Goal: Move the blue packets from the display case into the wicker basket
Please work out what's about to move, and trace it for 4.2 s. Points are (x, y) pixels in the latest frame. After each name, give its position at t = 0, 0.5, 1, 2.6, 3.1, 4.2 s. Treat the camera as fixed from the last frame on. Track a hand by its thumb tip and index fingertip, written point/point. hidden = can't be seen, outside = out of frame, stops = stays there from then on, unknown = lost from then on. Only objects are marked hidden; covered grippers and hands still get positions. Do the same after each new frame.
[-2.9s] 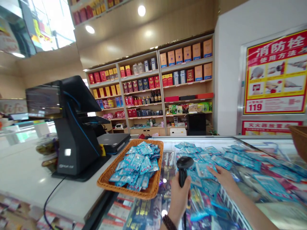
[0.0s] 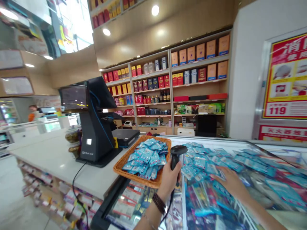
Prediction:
black barcode scanner: (176, 155) (194, 166) (197, 168) (160, 152) (130, 151) (185, 158)
blue packet: (214, 171) (229, 176) (212, 162) (189, 160) (145, 145) hidden
left hand: (185, 159)/(178, 167) (202, 168)/(196, 176) (205, 172)/(199, 181) (167, 152)/(163, 160) (137, 150)/(133, 160) (193, 159)/(187, 168)
right hand: (209, 172)/(215, 172) (227, 186)/(226, 177) (217, 169)/(220, 168) (198, 156)/(203, 159) (153, 139)/(156, 138) (209, 177)/(212, 173)

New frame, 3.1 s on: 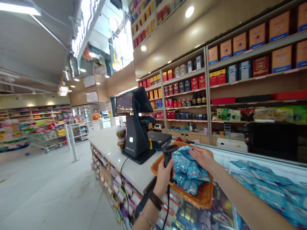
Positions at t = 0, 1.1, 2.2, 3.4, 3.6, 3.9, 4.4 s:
black barcode scanner: (168, 155) (243, 180) (253, 195) (258, 199) (258, 199) (261, 199) (250, 191)
blue packet: hidden outside (296, 203) (294, 204) (293, 204) (294, 204) (302, 205)
left hand: (176, 155)/(171, 165) (263, 188)/(246, 196) (272, 205)/(256, 213) (281, 211)/(263, 215) (280, 211)/(264, 215) (282, 212)/(268, 218) (269, 200)/(254, 207)
right hand: (191, 146)/(194, 146) (294, 225)/(299, 220) outside (304, 215)/outside (304, 215)/outside (302, 215)/outside outside

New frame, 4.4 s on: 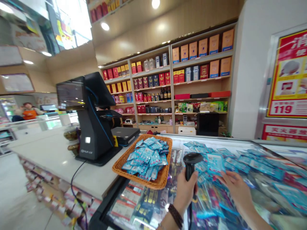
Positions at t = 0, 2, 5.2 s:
black barcode scanner: (191, 164) (196, 168) (133, 152)
left hand: (199, 168)/(192, 175) (205, 171)/(199, 179) (141, 151)/(135, 161)

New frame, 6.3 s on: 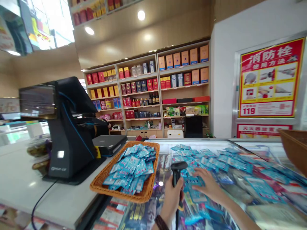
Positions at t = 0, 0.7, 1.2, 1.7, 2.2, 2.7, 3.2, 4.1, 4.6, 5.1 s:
black barcode scanner: (177, 172) (186, 177) (186, 177) (164, 163) (118, 162) (121, 163) (165, 165) (178, 175) (178, 175) (182, 175)
blue packet: (194, 177) (202, 164) (203, 164) (172, 155) (145, 146) hidden hidden hidden hidden hidden
blue packet: hidden hidden hidden hidden hidden hidden (197, 182) hidden hidden (198, 166)
left hand: (185, 174)/(180, 182) (193, 181)/(189, 189) (194, 181)/(189, 188) (172, 163)/(166, 172) (129, 158)/(120, 170) (131, 161)/(124, 173) (174, 166)/(168, 175) (187, 177)/(180, 185) (188, 177)/(180, 185) (191, 180)/(184, 187)
right hand: (189, 182)/(192, 178) (207, 167)/(208, 165) (207, 167)/(210, 167) unknown

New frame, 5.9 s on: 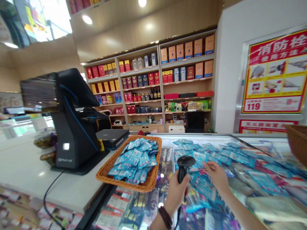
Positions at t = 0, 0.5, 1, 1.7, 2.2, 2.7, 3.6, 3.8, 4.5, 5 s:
black barcode scanner: (184, 167) (152, 152) (109, 157) (159, 154) (178, 161) (178, 164) (192, 172) (193, 172) (196, 173) (167, 158)
blue packet: (197, 169) (181, 148) (136, 145) hidden hidden hidden hidden hidden hidden hidden
blue packet: hidden hidden hidden (192, 176) (195, 171) (199, 167) (208, 161) (208, 161) (208, 164) (188, 157)
left hand: (193, 171)/(187, 177) (159, 152)/(154, 161) (118, 153)/(112, 164) (167, 156)/(160, 164) (188, 162)/(180, 170) (187, 166)/(181, 174) (203, 178)/(193, 182) (204, 179)/(193, 183) (206, 182)/(195, 184) (176, 161)/(169, 168)
right hand: (201, 159)/(206, 165) (184, 149)/(186, 153) (141, 142)/(144, 138) (211, 206)/(197, 177) (194, 172)/(193, 172) (198, 165)/(203, 166) (207, 162)/(210, 164) (206, 162)/(210, 164) (207, 162)/(211, 165) (189, 156)/(195, 157)

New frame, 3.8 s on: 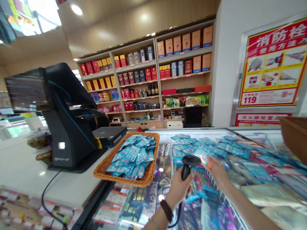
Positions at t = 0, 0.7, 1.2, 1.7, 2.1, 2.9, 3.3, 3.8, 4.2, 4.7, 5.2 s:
black barcode scanner: (189, 165) (191, 167) (163, 153) (110, 154) (133, 150) (177, 158) (180, 160) (181, 161) (182, 161) stops
blue packet: (203, 155) (203, 157) (184, 151) (134, 144) hidden hidden hidden hidden hidden hidden hidden
blue packet: hidden hidden hidden hidden hidden (204, 159) (204, 159) (207, 168) (209, 170) (204, 151) (199, 153)
left hand: (199, 172)/(189, 176) (201, 174)/(191, 177) (172, 156)/(165, 163) (120, 151)/(113, 162) (141, 151)/(135, 160) (186, 162)/(180, 169) (189, 163)/(181, 170) (192, 163)/(183, 169) stops
right hand: (202, 155)/(206, 157) (203, 155)/(206, 158) (185, 150)/(191, 151) (135, 146)/(139, 139) (177, 144)/(177, 143) (202, 158)/(203, 157) (204, 162)/(202, 152) (206, 173)/(199, 160) (206, 175)/(205, 165) (207, 148)/(209, 152) (201, 154)/(205, 157)

